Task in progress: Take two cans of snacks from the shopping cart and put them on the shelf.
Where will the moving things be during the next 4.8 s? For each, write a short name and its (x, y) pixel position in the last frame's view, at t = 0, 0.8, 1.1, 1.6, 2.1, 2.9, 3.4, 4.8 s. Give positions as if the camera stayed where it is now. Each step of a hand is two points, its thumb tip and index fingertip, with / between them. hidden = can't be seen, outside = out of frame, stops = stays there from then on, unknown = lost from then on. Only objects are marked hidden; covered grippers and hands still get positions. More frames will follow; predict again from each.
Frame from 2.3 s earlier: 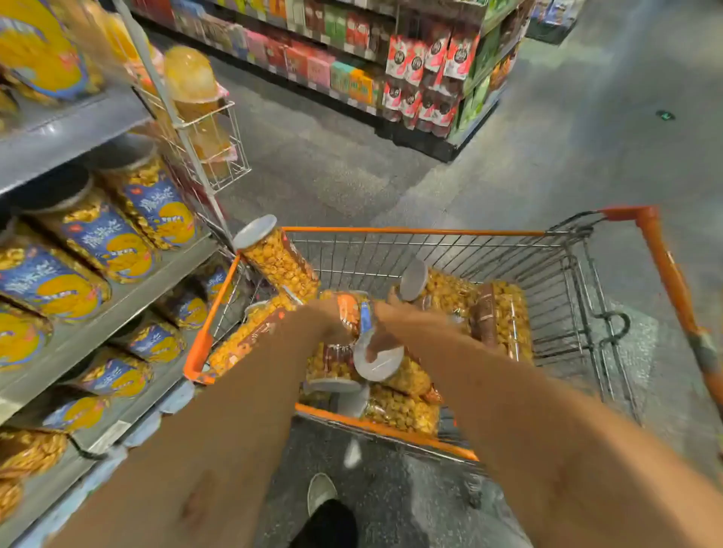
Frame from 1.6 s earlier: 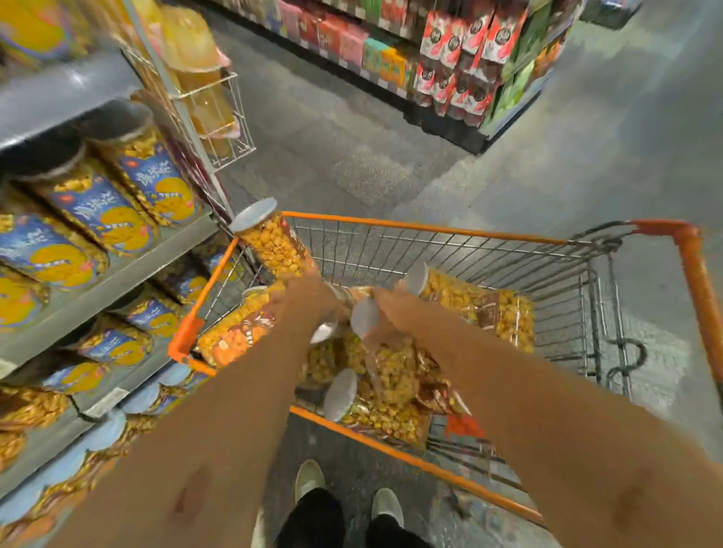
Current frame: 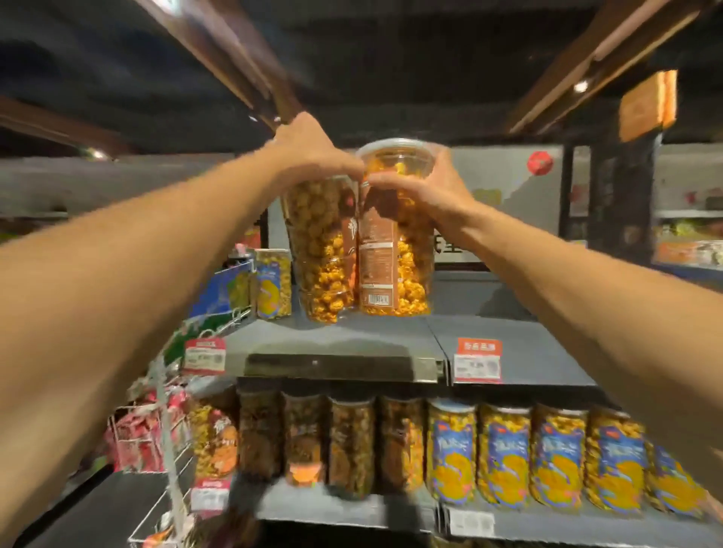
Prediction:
brown-label popcorn can: (323, 249) (322, 296) (324, 299) (328, 294) (319, 293) (326, 291) (328, 290) (482, 288)
brown-label popcorn can: (395, 232) (352, 276) (356, 282) (354, 280) (362, 281) (351, 282) (352, 282) (520, 279)
left hand: (380, 168)/(322, 158) (340, 240)/(328, 245) (352, 250)/(333, 251) (338, 268)/(309, 239) (325, 285)/(295, 262) (337, 293)/(297, 269) (342, 296)/(303, 278) (503, 295)/(455, 275)
right hand: (363, 177)/(408, 150) (348, 254)/(364, 248) (357, 262)/(370, 256) (343, 271)/(378, 255) (368, 289)/(385, 280) (353, 280)/(373, 272) (354, 291)/(372, 277) (515, 290)/(536, 281)

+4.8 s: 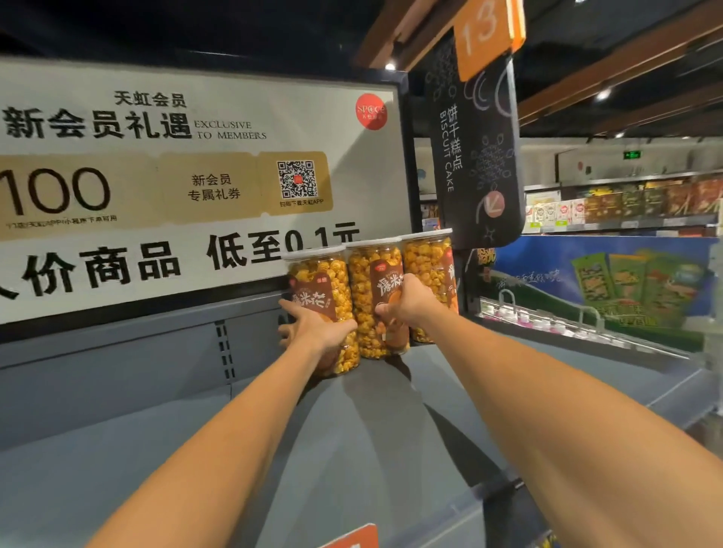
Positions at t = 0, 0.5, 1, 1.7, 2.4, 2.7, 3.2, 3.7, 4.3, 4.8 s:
brown-label popcorn can: (323, 311) (322, 313) (321, 312) hidden hidden hidden hidden (319, 293) stops
brown-label popcorn can: hidden hidden hidden hidden hidden hidden outside outside (390, 324) (380, 325)
brown-label popcorn can: hidden hidden hidden hidden hidden hidden hidden hidden (495, 277) (463, 302)
left hand: (355, 320)/(275, 300) (343, 337)/(265, 304) (343, 337)/(285, 323) outside unknown
right hand: (372, 306)/(396, 284) (432, 297)/(463, 269) (420, 320)/(452, 281) unknown

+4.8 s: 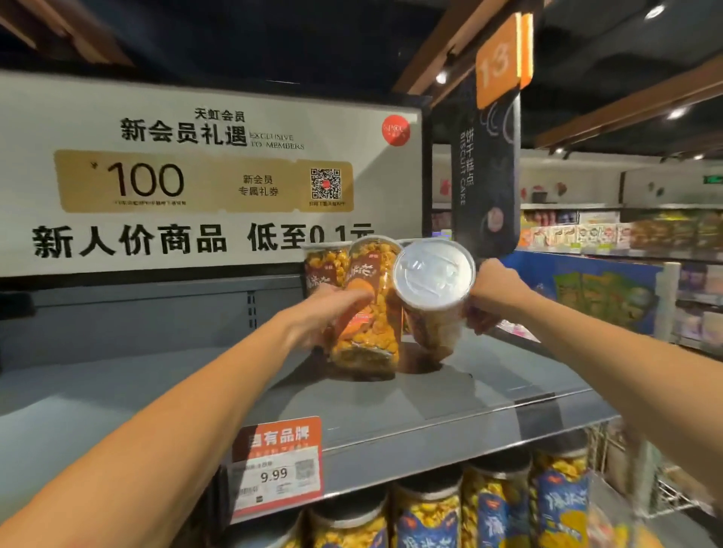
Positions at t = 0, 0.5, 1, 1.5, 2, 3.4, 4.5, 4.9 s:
brown-label popcorn can: (368, 307) (371, 278) (324, 306) (329, 305) (328, 304) hidden hidden hidden
brown-label popcorn can: (434, 296) (442, 343) (419, 302) (392, 304) (387, 300) hidden hidden hidden
left hand: (380, 294)/(369, 305) (394, 301)/(358, 270) (354, 318)/(298, 292) (360, 318)/(319, 302) (355, 314)/(289, 295) unknown
right hand: (461, 303)/(468, 307) (455, 375)/(417, 298) (394, 275)/(431, 263) (373, 326)/(406, 285) (366, 321)/(406, 287) unknown

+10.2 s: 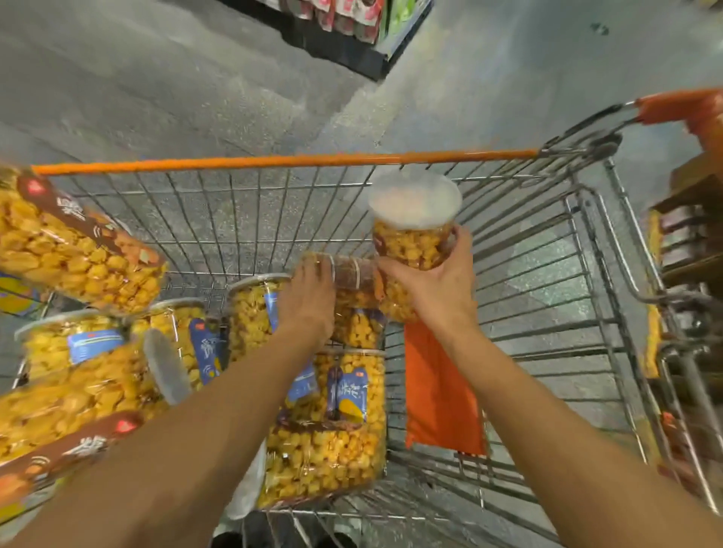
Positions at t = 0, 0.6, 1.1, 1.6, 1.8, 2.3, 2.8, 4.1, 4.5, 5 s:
brown-label popcorn can: (342, 288) (360, 291) hidden hidden hidden hidden hidden hidden hidden hidden
brown-label popcorn can: (411, 246) (459, 272) hidden hidden hidden hidden hidden hidden hidden hidden
brown-label popcorn can: (85, 412) (85, 412) hidden hidden hidden hidden hidden outside hidden hidden
brown-label popcorn can: (77, 241) (77, 241) (77, 241) (77, 241) hidden hidden hidden (44, 224) hidden hidden
left hand: (319, 312)/(318, 255) (362, 315)/(339, 281) unknown
right hand: (378, 262)/(437, 223) (422, 277)/(494, 244) unknown

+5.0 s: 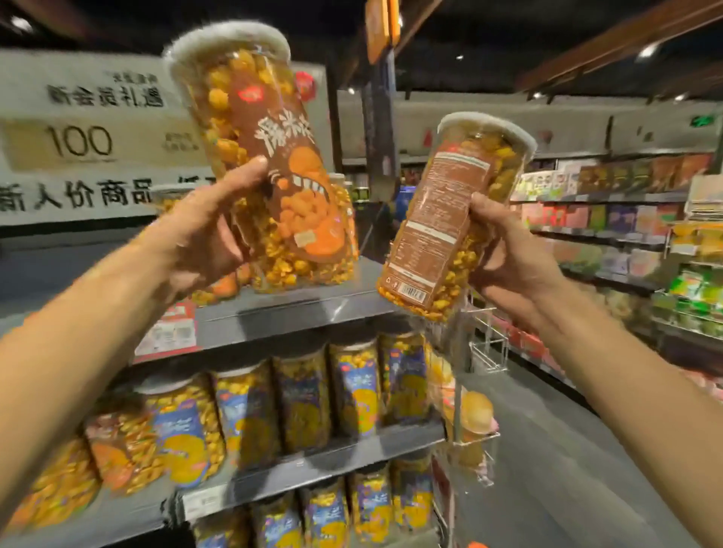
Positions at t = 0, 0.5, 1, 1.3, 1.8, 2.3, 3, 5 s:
brown-label popcorn can: (352, 358) (223, 213) (264, 233) (259, 233) (257, 240) (260, 243) (262, 244) hidden
brown-label popcorn can: (440, 319) (332, 211) (334, 228) (331, 227) (326, 228) (325, 235) (326, 237) hidden

